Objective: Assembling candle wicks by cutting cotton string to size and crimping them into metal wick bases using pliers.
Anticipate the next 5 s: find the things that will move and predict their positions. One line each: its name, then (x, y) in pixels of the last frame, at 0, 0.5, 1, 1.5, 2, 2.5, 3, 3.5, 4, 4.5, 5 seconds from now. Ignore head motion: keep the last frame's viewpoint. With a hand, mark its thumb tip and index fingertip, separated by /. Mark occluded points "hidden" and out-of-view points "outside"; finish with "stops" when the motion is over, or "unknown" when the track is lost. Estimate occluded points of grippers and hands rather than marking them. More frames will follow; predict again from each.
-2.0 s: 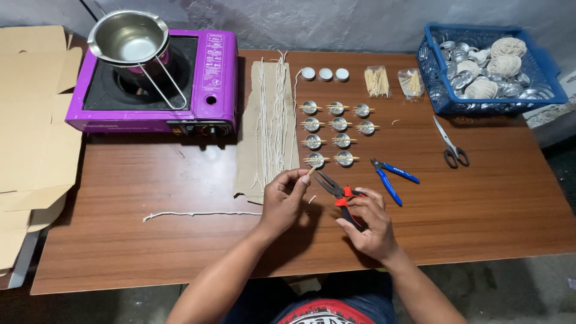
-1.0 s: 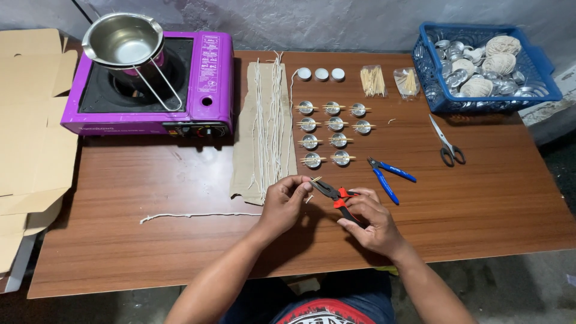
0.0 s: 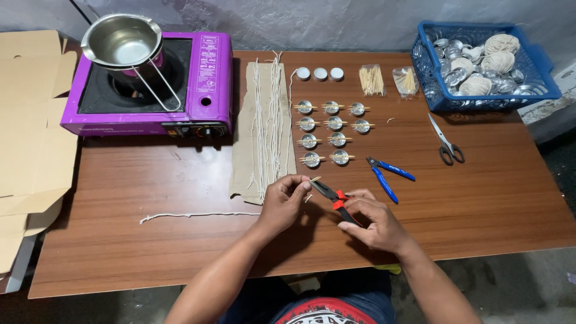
red and black needle-nose pliers: (337, 199) (338, 197) (338, 199) (339, 199) (338, 200) (344, 204) (353, 215) (352, 215) (353, 218) (351, 216) (408, 157)
pair of wooden toothpicks: (313, 180) (312, 179) (313, 180) (312, 180) (313, 182) (315, 193) (321, 210) (320, 210) (322, 211) (319, 208) (314, 190)
left hand: (309, 183)/(310, 182) (308, 184)/(309, 182) (309, 184)/(310, 182) (308, 184)/(311, 182) (309, 185)/(311, 183) (313, 197)/(315, 200) (318, 215)/(318, 217) (319, 217)/(318, 218) (321, 218)/(319, 218) (317, 213)/(317, 214) (315, 199)/(314, 197)
right hand: (340, 225)/(346, 217) (340, 223)/(345, 215) (338, 225)/(344, 219) (341, 226)/(348, 217) (340, 226)/(347, 219) (347, 230)/(352, 219) (359, 237)/(363, 228) (358, 241)/(361, 228) (358, 240)/(364, 231) (356, 240)/(361, 229) (406, 173)/(415, 174)

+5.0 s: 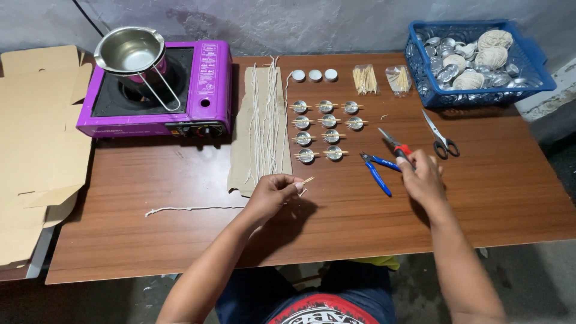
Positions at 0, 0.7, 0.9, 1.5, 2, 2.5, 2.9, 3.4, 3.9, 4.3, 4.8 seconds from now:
red and black needle-nose pliers: (400, 148) (418, 147) stops
pair of wooden toothpicks: (306, 181) (314, 184) (315, 186) (315, 187) (314, 190) (319, 182) (319, 180) (320, 181) (320, 184) (319, 186) (317, 188)
short wick piece: (302, 193) (302, 193) (302, 193) (302, 193) (302, 193) (302, 193) (304, 190) (306, 176) (312, 181) (317, 184) (316, 185)
left hand: (307, 189)/(306, 187) (308, 186)/(310, 184) (311, 191)/(314, 188) (306, 188)/(309, 184) (306, 192)/(308, 185) (301, 198)/(297, 195) (301, 194)/(295, 195) (303, 182)/(305, 176) (308, 187)/(311, 181) (310, 190)/(314, 185) (311, 191)/(315, 187)
right hand: (399, 165)/(408, 166) (405, 160)/(410, 155) (335, 192)/(329, 187) (322, 186)/(319, 185) (322, 191)/(320, 188) (330, 182)/(327, 181) (330, 182)/(328, 183) (329, 181)/(329, 184) (328, 184)/(329, 187) (325, 187)/(326, 189) (322, 188)/(323, 189)

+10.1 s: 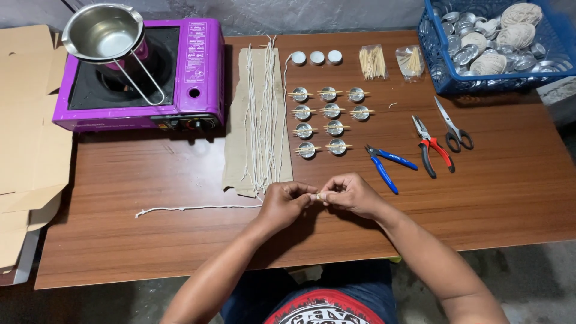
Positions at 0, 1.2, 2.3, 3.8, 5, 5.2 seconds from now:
pair of wooden toothpicks: (319, 196) (321, 191) (319, 188) (316, 186) stops
left hand: (313, 198)/(315, 191) (312, 196)/(312, 190) (310, 188)/(311, 184) (306, 186)/(307, 182) (301, 183)/(302, 182) (301, 184)/(302, 182)
right hand: (323, 199)/(322, 197) (328, 193)/(322, 192) (330, 189)/(329, 188) (325, 188)/(323, 185) (464, 73)/(450, 69) (466, 76)/(449, 79)

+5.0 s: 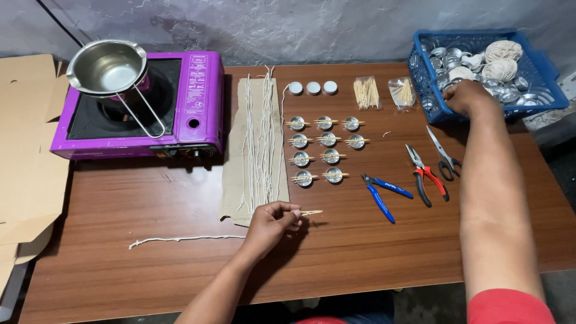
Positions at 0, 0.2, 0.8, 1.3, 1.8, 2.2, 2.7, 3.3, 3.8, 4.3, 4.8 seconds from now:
aluminum tealight cup: hidden hidden (452, 93) (456, 96) (384, 150) (363, 162) stops
right hand: (454, 104)/(440, 100) (456, 107)/(440, 109) (452, 103)/(451, 101) (447, 107)/(462, 93) (379, 164)/(388, 141) (358, 169)/(371, 147) (356, 170)/(370, 150) (355, 168)/(369, 149) (355, 170)/(369, 148) (323, 213)/(322, 206) (320, 215)/(321, 212)

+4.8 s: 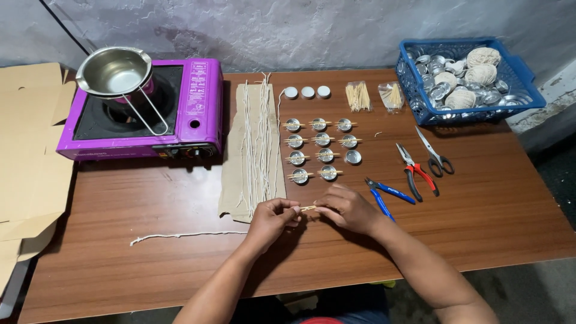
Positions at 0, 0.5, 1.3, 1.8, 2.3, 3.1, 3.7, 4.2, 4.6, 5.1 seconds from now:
pair of wooden toothpicks: (307, 208) (309, 206) (357, 154) stops
black-handled scissors: (435, 155) (435, 155) (435, 155) (435, 155) (435, 155) (435, 155) (435, 155) (436, 153) (445, 151) (377, 202)
long white cotton string: (203, 233) (203, 233) (203, 233) (203, 233) (203, 233) (203, 233) (203, 233) (207, 234) (216, 235) (218, 246)
left hand: (299, 209)/(299, 205) (299, 209)/(298, 206) (296, 207)/(296, 204) (296, 208)/(297, 206) (296, 207)/(297, 205) (264, 191)/(265, 188) (260, 229)/(261, 227) (261, 230)/(256, 231) (269, 238)/(267, 234) (280, 239)/(278, 234)
right hand: (316, 210)/(317, 206) (320, 205)/(319, 202) (369, 155)/(367, 151) (366, 156)/(363, 151) (366, 156)/(363, 152) (368, 165)/(368, 148) (452, 161)/(454, 154) (440, 167)/(439, 155) (450, 168)/(449, 155) (372, 223)/(372, 201)

